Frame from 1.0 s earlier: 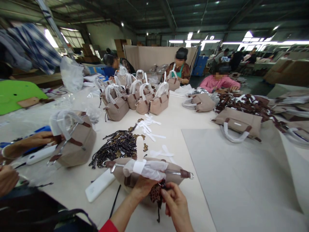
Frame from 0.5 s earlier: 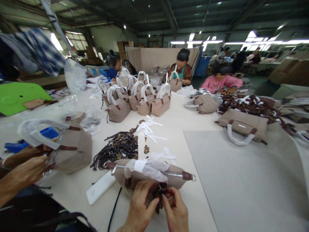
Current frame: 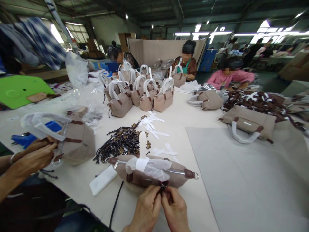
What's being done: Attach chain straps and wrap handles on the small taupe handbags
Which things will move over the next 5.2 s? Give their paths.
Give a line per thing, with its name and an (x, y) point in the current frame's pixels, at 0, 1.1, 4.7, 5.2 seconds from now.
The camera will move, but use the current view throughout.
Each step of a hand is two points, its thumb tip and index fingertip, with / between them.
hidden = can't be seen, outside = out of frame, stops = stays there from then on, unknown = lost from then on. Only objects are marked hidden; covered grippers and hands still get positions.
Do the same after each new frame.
taupe handbag with cord charm: (151, 174) (148, 176) (109, 127) (109, 127)
left hand: (158, 194)/(165, 190) (143, 151)/(150, 145) unknown
right hand: (164, 192)/(162, 191) (189, 174)/(185, 170) unknown

